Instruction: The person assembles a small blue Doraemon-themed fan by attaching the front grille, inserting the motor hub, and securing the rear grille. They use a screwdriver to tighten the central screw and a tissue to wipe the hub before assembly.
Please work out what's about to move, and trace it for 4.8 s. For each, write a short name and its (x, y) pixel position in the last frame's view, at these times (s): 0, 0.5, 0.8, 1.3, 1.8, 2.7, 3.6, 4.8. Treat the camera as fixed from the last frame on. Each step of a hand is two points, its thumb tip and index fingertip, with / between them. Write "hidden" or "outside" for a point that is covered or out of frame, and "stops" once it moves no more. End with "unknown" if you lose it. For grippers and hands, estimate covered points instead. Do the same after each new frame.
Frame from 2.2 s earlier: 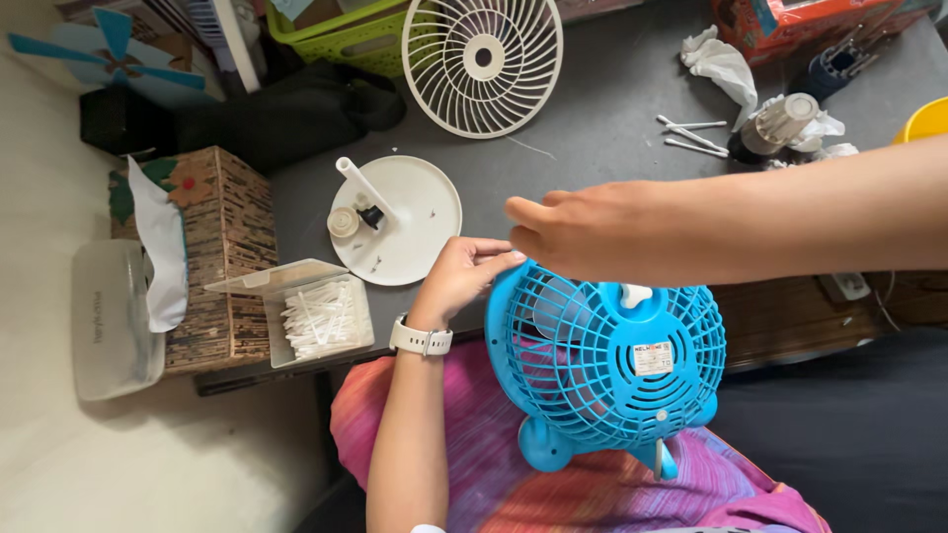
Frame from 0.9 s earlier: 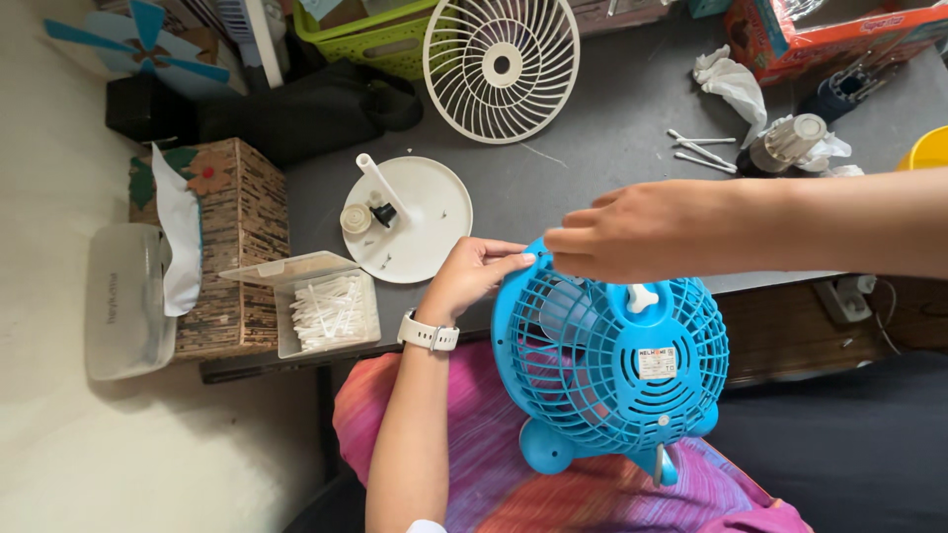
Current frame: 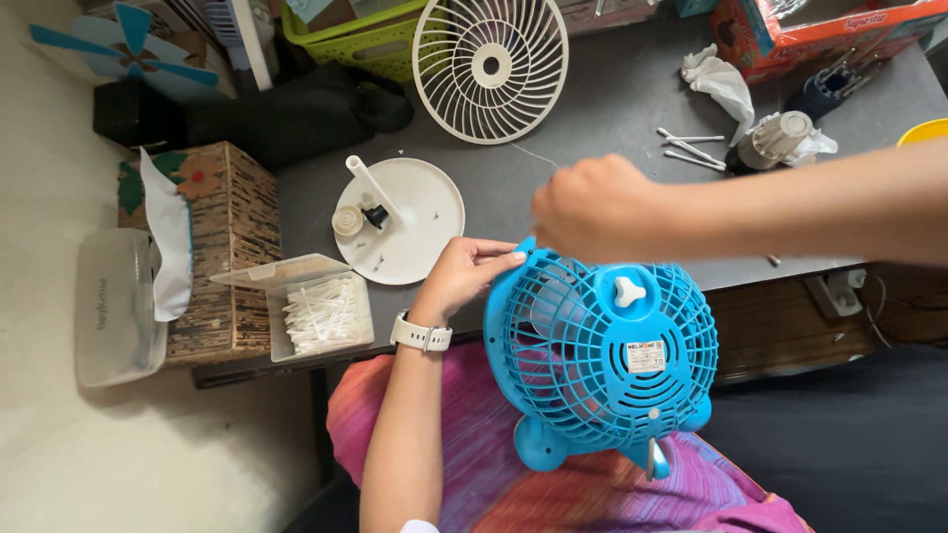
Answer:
right hand: (545, 240)/(572, 224) (570, 244)/(565, 235) (558, 252)/(551, 206) (576, 242)/(571, 227) (572, 241)/(568, 231) (579, 255)/(590, 251) (548, 246)/(547, 232) (579, 176)/(592, 162)

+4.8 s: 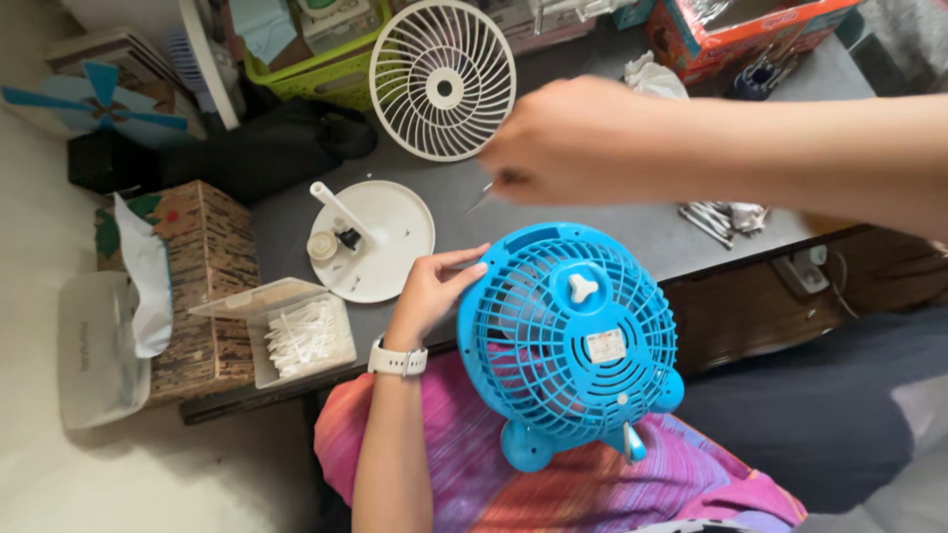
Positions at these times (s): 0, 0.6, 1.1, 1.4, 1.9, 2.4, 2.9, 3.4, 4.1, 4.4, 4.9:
blue Doraemon fan: (567, 338) (562, 335) (563, 329) (562, 332) (564, 333) (565, 335) (569, 336) (571, 334) (576, 335) (572, 328) (602, 329)
small screwdriver: (504, 178) (599, 212) (594, 213) (592, 213) (593, 214) (594, 215) (754, 246) (706, 277) (702, 274) (700, 276) (773, 331)
left hand: (483, 270)/(488, 249) (479, 270)/(484, 249) (478, 269)/(483, 247) (478, 269)/(483, 248) (481, 270)/(486, 248) (483, 269)/(488, 250) (485, 271)/(486, 261) (474, 307)/(492, 304) (479, 308)/(494, 293) (476, 301)/(493, 298) (485, 298)/(502, 298)
right hand: (527, 193)/(538, 179) (631, 220)/(600, 215) (632, 227)/(626, 219) (618, 219)/(609, 210) (624, 225)/(630, 217) (599, 213)/(621, 224) (734, 260)/(738, 247) (729, 296)/(716, 276) (740, 298)/(750, 281) (718, 288)/(719, 283) (723, 370)/(766, 347)

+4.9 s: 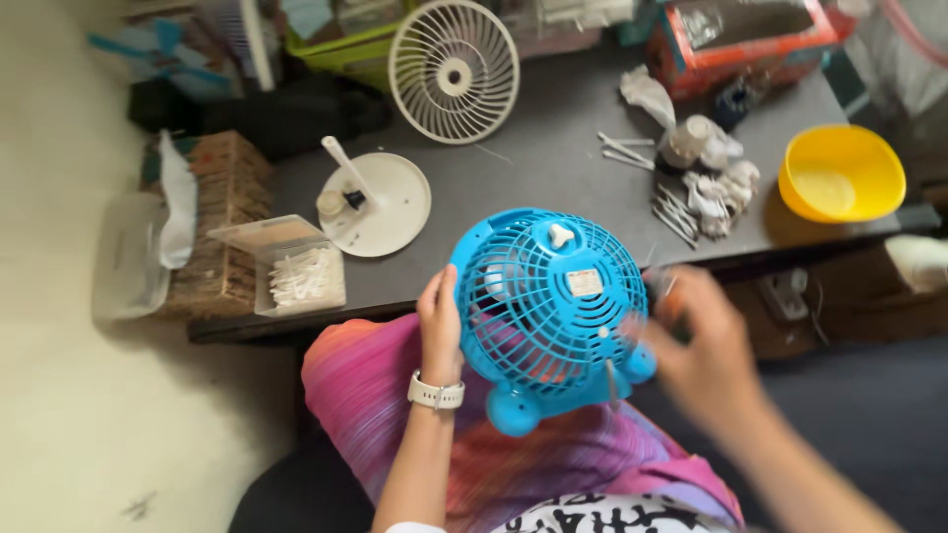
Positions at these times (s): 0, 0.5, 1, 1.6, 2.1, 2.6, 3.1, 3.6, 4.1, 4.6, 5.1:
blue Doraemon fan: (550, 308) (555, 302) (543, 272) (534, 257) (539, 228) (531, 191) (515, 203) (505, 209) (500, 203) (503, 214) (498, 207)
small screwdriver: (665, 296) (474, 402) (442, 333) (714, 170) (684, 240) (653, 235) (644, 228) (627, 222) (624, 211) (638, 201) hidden
left hand: (450, 268)/(467, 273) (453, 267)/(474, 269) (428, 250)/(451, 247) (508, 332)/(510, 319) (477, 282)/(458, 269) (463, 237)/(449, 216) (452, 245)/(425, 227) (443, 245)/(418, 234) (480, 235)/(468, 194) (497, 234)/(485, 215) (493, 232)/(480, 202)
right hand: (625, 326)/(660, 310) (505, 404)/(513, 391) (474, 328)/(473, 313) (627, 234)/(660, 203) (631, 249)/(661, 261) (617, 218)/(640, 236) (603, 222)/(626, 239) (588, 227)/(610, 245) (581, 222)/(608, 240) (641, 202)/(628, 230) (588, 226)/(598, 213)

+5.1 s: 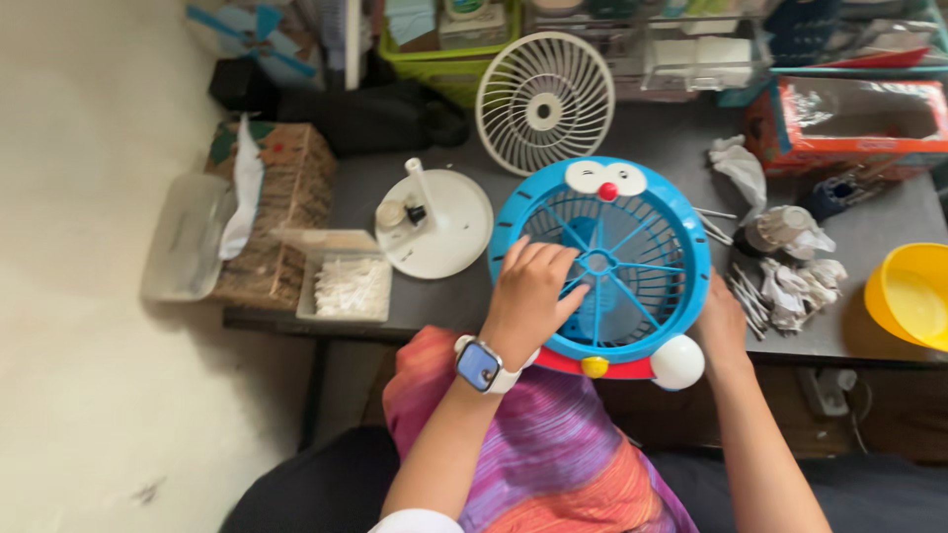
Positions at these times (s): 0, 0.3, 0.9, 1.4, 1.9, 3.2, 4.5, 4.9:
black plastic hub cap: (415, 215) (415, 215) (415, 215) hidden hidden (584, 369) (595, 411) (565, 400)
left hand: (585, 288)/(578, 254) (569, 265)/(566, 255) outside/(784, 424) (429, 219)/(435, 208) (418, 211)/(412, 210) (584, 398)/(583, 352) (619, 448)/(618, 397) (580, 428)/(575, 373)
right hand: (675, 288)/(688, 276) (678, 286)/(699, 267) (933, 344)/(792, 231) (675, 425)/(652, 424) (760, 416)/(733, 422) (625, 401)/(629, 356) (632, 424)/(603, 412) (887, 285)/(893, 276)

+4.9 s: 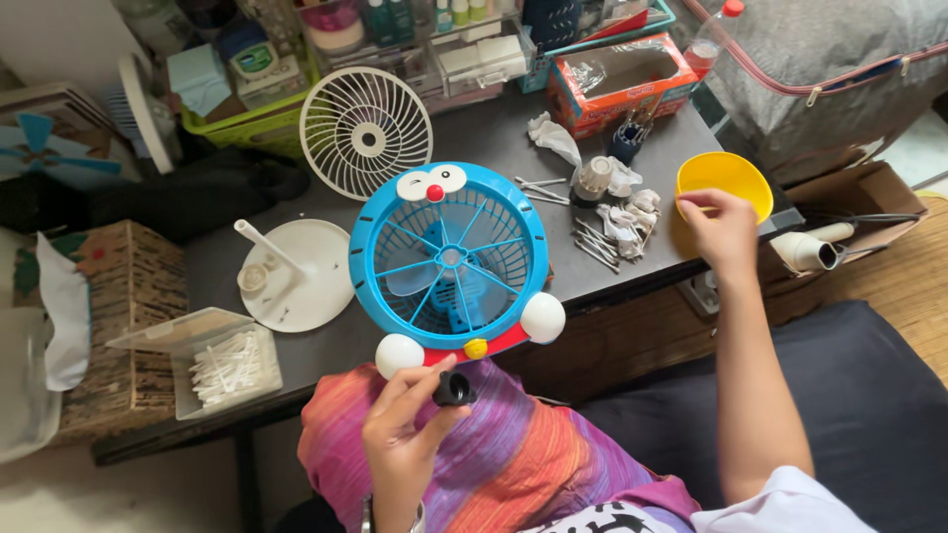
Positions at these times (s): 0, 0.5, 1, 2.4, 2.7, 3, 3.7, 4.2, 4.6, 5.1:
black plastic hub cap: (453, 389) (440, 383) (434, 386) (555, 330) (547, 334) (551, 339) (547, 338) (567, 352) (577, 362) (586, 369)
crumpled white tissue: (552, 138) (552, 138) (552, 91) (787, 177) (758, 175) (752, 178) (732, 188) (711, 199) (599, 354) (590, 355)
left hand: (470, 409)/(449, 362) (445, 400)/(431, 353) (439, 404)/(424, 355) (542, 348)/(543, 315) (536, 348)/(536, 312) (542, 353)/(543, 314) (539, 351)/(541, 311) (559, 368)/(551, 334) (574, 375)/(565, 341) (581, 375)/(583, 353)
right hand: (679, 202)/(681, 194) (591, 116)/(585, 103) (549, 112)/(551, 96) (781, 189)/(779, 183) (762, 168)/(747, 182) (720, 161)/(725, 191) (725, 160)/(714, 176) (718, 212)/(714, 182) (606, 358)/(596, 320) (602, 348)/(591, 330)

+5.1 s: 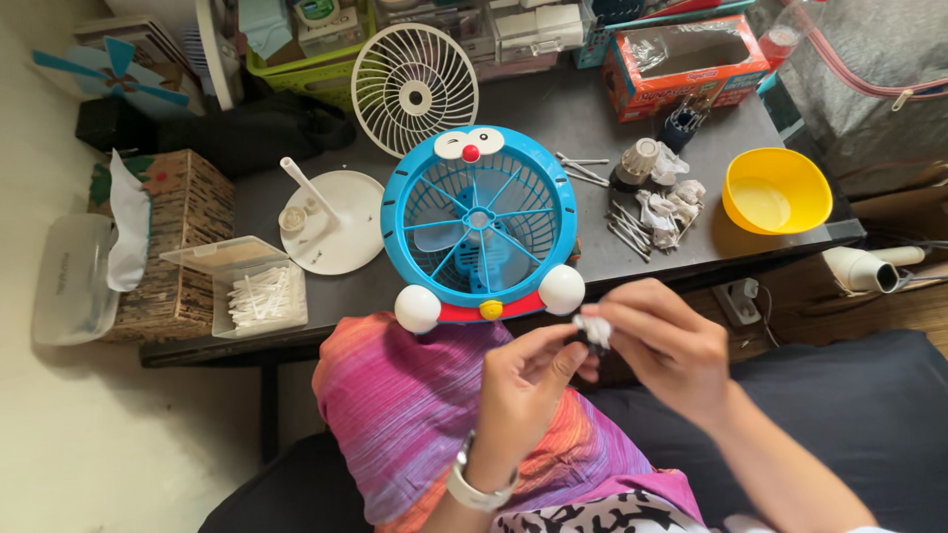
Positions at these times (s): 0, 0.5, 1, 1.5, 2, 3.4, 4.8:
black plastic hub cap: (587, 342) (559, 341) (587, 346) (594, 343) (588, 378) (591, 333) (577, 326)
crumpled white tissue: (594, 330) (625, 309) (608, 325) (619, 338) (605, 381) (597, 331) (636, 318)
left hand: (583, 350)/(590, 330) (546, 355)/(551, 323) (578, 364)/(570, 327) (590, 366)/(584, 330) (579, 378)/(591, 362) (574, 354)/(581, 327) (563, 345)/(562, 308)
right hand: (609, 327)/(599, 306) (635, 323)/(635, 283) (614, 326)/(605, 301) (617, 352)/(627, 324) (636, 392)/(624, 372) (597, 341)/(584, 331) (642, 338)/(650, 304)

